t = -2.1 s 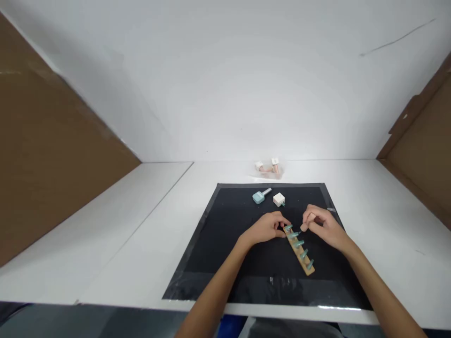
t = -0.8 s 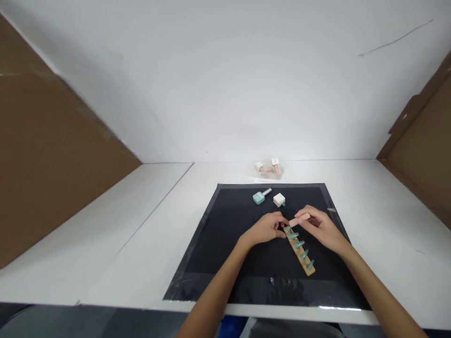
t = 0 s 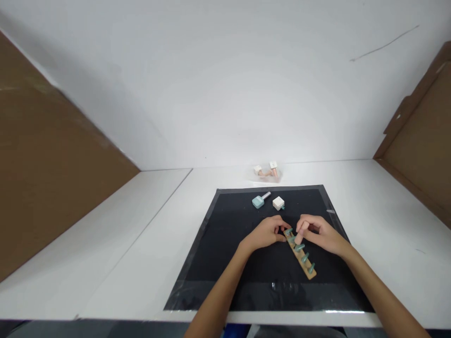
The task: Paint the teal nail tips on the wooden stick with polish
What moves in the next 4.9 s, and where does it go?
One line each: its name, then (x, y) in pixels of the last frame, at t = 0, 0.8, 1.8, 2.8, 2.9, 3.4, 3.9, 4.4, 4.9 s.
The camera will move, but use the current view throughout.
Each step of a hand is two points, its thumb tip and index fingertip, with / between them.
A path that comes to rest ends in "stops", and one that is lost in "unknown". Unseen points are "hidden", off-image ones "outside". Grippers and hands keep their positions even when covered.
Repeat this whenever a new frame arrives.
wooden stick with teal nail tips: (300, 254) (301, 258) (274, 220) (276, 226) (276, 225) (276, 225) (277, 227) stops
nail polish brush with pink handle: (301, 234) (310, 228) (310, 210) (296, 228) (297, 227) (306, 223) (302, 227) (307, 225) (301, 229)
left hand: (286, 241)/(292, 232) (286, 246)/(289, 235) (270, 200)/(274, 201) (274, 204)/(278, 207) (274, 204)/(278, 208) (275, 204)/(278, 209) (276, 206)/(279, 209) stops
right hand: (296, 230)/(299, 236) (307, 222)/(309, 227) (317, 210)/(313, 208) (303, 230)/(293, 227) (304, 229)/(294, 226) (312, 223)/(305, 223) (307, 229)/(299, 230) (311, 224)/(305, 224) (307, 229)/(299, 229)

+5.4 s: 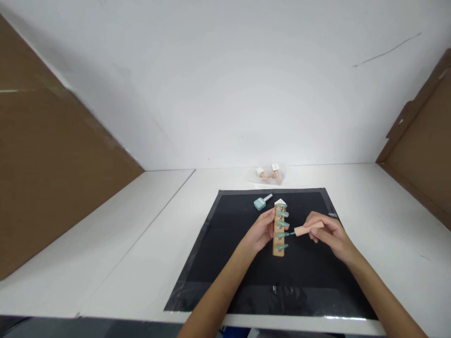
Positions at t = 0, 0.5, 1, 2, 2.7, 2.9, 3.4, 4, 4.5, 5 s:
wooden stick with teal nail tips: (280, 231) (278, 231) (282, 235) (285, 239) (276, 240) stops
nail polish brush with pink handle: (306, 229) (307, 228) (313, 232) (330, 231) (317, 224) (314, 223) (311, 227) (308, 233) (308, 230) (307, 227)
left hand: (279, 212)/(282, 211) (278, 214)/(282, 209) (280, 217)/(285, 207) (282, 220)/(287, 212) (290, 220)/(299, 225) (291, 221)/(299, 228) (293, 222)/(298, 226) (294, 224)/(300, 228) stops
right hand: (311, 227)/(304, 230) (312, 226)/(305, 228) (315, 223)/(310, 229) (332, 211)/(326, 228) (325, 215)/(314, 218) (322, 218)/(312, 218) (319, 222)/(309, 222) (311, 227)/(302, 229) (311, 223)/(302, 226) (312, 221)/(304, 222)

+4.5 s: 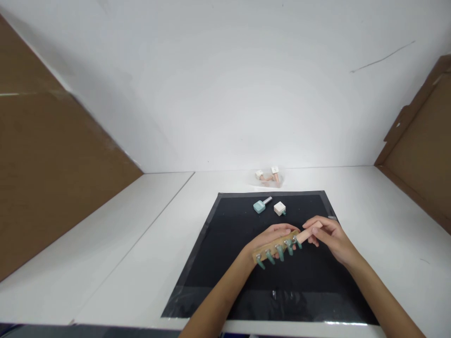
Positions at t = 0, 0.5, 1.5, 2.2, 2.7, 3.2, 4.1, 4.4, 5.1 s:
wooden stick with teal nail tips: (276, 247) (276, 247) (275, 247) (274, 248) (291, 239) (289, 221) (288, 217) stops
nail polish brush with pink handle: (307, 234) (307, 231) (313, 227) (315, 224) (318, 215) (315, 224) (310, 226) stops
left hand: (293, 230)/(300, 232) (294, 231)/(299, 232) (292, 231)/(300, 233) (292, 230)/(298, 232) (284, 226)/(286, 217) (283, 225)/(274, 214) (285, 228)/(277, 224) stops
right hand: (310, 227)/(302, 229) (312, 224)/(304, 226) (316, 219)/(311, 224) (318, 216)/(313, 219) (322, 213)/(318, 211) (320, 212)/(322, 227) (309, 228)/(308, 222) (307, 229)/(302, 227) (309, 229)/(304, 229)

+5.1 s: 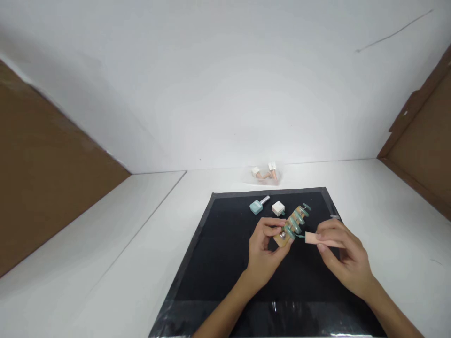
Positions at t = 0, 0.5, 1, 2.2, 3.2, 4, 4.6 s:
nail polish brush with pink handle: (321, 240) (312, 236) (307, 244) (306, 245) (306, 246) (321, 247) (327, 252)
left hand: (290, 238)/(281, 235) (284, 237)/(271, 239) (284, 240)/(271, 241) (289, 244)/(274, 244) (288, 243)/(272, 240) (289, 240)/(277, 228) (286, 236)/(275, 224)
right hand: (319, 242)/(314, 243) (318, 232)/(309, 233) (304, 243)/(301, 242) (305, 245)/(301, 243) (304, 247)/(302, 243) (318, 242)/(309, 247) (321, 251)/(313, 254)

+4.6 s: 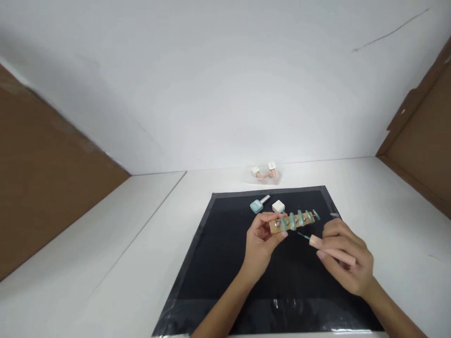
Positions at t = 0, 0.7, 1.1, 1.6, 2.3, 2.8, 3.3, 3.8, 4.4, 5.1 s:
wooden stick with teal nail tips: (293, 222) (301, 262) (301, 262) (302, 263) (300, 264) (305, 261) (304, 263) (307, 267) (305, 267) (303, 270)
nail polish brush with pink handle: (327, 247) (324, 231) (327, 233) (324, 236) (331, 235) (322, 239) (330, 236) (327, 241) (329, 239) (331, 237)
left hand: (287, 232)/(276, 221) (295, 236)/(299, 224) (294, 236)/(299, 223) (296, 238)/(300, 226) (292, 239)/(297, 224) (297, 241)/(301, 224) (295, 242)/(299, 225) (298, 240)/(301, 226) (294, 241)/(299, 227) (293, 243)/(298, 229)
right hand: (321, 246)/(314, 248) (319, 229)/(319, 236) (318, 227)/(324, 245) (318, 233)/(318, 242) (324, 228)/(326, 248) (313, 234)/(315, 240) (322, 227)/(327, 249) (320, 241)/(317, 247) (325, 235)/(325, 248) (327, 235)/(326, 244)

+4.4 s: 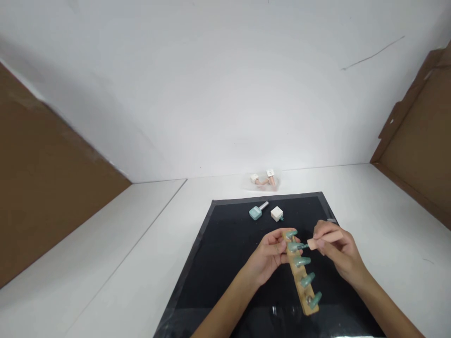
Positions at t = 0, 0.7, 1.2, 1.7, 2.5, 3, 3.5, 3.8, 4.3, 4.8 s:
right hand: (317, 238)/(318, 250) (319, 238)/(319, 246) (313, 238)/(311, 242) (319, 235)/(320, 249) (317, 239)/(317, 253) (321, 234)/(324, 249) (323, 238)/(327, 253) (316, 248)/(317, 254) (315, 244)/(314, 250) (317, 240)/(324, 257)

